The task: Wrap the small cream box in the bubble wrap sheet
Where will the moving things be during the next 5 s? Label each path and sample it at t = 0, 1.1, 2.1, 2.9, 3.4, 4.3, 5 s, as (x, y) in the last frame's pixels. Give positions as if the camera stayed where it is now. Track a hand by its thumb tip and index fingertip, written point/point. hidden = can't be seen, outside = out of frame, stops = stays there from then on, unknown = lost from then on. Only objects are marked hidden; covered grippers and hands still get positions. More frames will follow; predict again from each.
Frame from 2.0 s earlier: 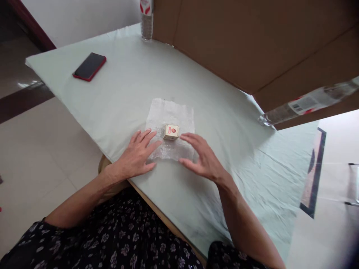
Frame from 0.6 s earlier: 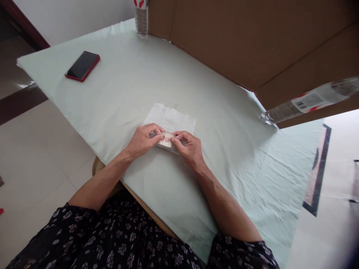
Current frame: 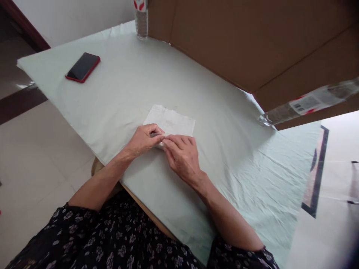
small cream box: (163, 142) hidden hidden (172, 144) (171, 144) hidden hidden
bubble wrap sheet: (170, 126) (170, 124) (177, 127) (174, 132) (174, 131) (169, 130) (168, 128)
left hand: (164, 136)/(161, 138) (152, 133)/(151, 136) (161, 141)/(166, 142) (165, 144)/(169, 142) (164, 144)/(168, 143) (165, 146)/(171, 138) (167, 142)/(167, 138)
right hand: (167, 145)/(163, 144) (159, 143)/(159, 143) (170, 146)/(165, 148) (179, 141)/(194, 129) (177, 140)/(187, 122) (174, 144)/(177, 127) (173, 145)/(172, 126)

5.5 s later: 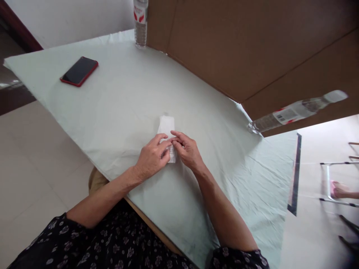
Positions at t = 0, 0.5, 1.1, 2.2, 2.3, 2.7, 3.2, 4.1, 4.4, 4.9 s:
bubble wrap sheet: (167, 134) (168, 136) (171, 140) (169, 150) (168, 153) (169, 149) stops
left hand: (165, 150)/(172, 144) (165, 149)/(172, 147) (164, 149)/(168, 143) (163, 153)/(163, 145) (167, 150)/(163, 148) (165, 144)/(160, 148) (169, 153)/(168, 130) stops
right hand: (174, 141)/(169, 133) (170, 131)/(173, 129) (169, 131)/(169, 133) (168, 154)/(165, 146) (170, 151)/(165, 149) (166, 159)/(169, 136) (175, 150)/(183, 134) (169, 154)/(173, 137) (168, 154)/(170, 138) (167, 154)/(169, 137)

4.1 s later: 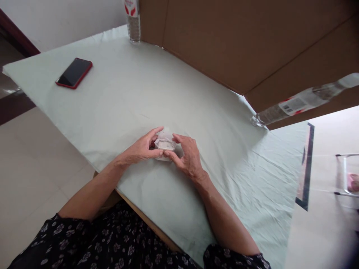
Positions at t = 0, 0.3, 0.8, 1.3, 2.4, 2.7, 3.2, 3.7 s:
left hand: (165, 151)/(164, 128) (165, 153)/(165, 129) (165, 153)/(164, 127) (166, 150)/(163, 126) (164, 146)/(165, 142) stops
right hand: (165, 152)/(169, 135) (164, 152)/(166, 136) (163, 152)/(165, 135) (166, 149)/(171, 131) (169, 131)/(167, 125) (166, 130)/(167, 121) (168, 129)/(167, 124) (169, 130)/(168, 127)

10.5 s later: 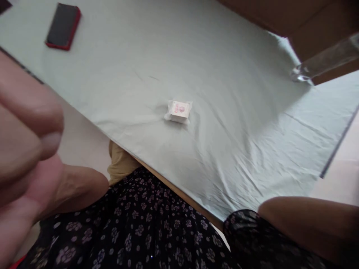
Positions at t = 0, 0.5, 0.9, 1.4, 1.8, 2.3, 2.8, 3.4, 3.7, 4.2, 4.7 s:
small cream box: (179, 111) (179, 111) (179, 111) (177, 114) (177, 114) (176, 112) (178, 115) (178, 110) (178, 106) (178, 112) (173, 120)
bubble wrap sheet: (179, 111) (179, 111) (179, 111) (177, 115) (177, 115) (176, 112) (178, 114) (179, 106) (180, 102) (183, 100) (176, 105)

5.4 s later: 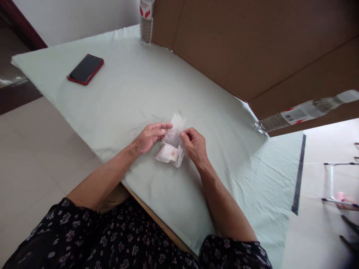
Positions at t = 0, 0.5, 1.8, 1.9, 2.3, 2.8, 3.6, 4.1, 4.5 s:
small cream box: (170, 153) (171, 149) (172, 139) (172, 139) (172, 139) (172, 139) (217, 148) (223, 150) (223, 150)
bubble wrap sheet: (172, 141) (179, 136) (176, 128) (174, 128) (175, 129) (171, 137) stops
left hand: (167, 131)/(172, 128) (166, 129)/(169, 122) (150, 121)/(150, 118) (149, 119)/(148, 114) (164, 133)/(165, 118) (155, 147)/(157, 141) (165, 159)/(166, 136) (168, 143)/(172, 128) (160, 141)/(157, 121)
right hand: (182, 133)/(183, 138) (193, 128)/(194, 134) (203, 125)/(205, 124) (202, 127)/(204, 122) (184, 140)/(183, 129) (180, 164)/(175, 163) (213, 151)/(219, 140) (184, 138)/(180, 123) (177, 133)/(181, 124)

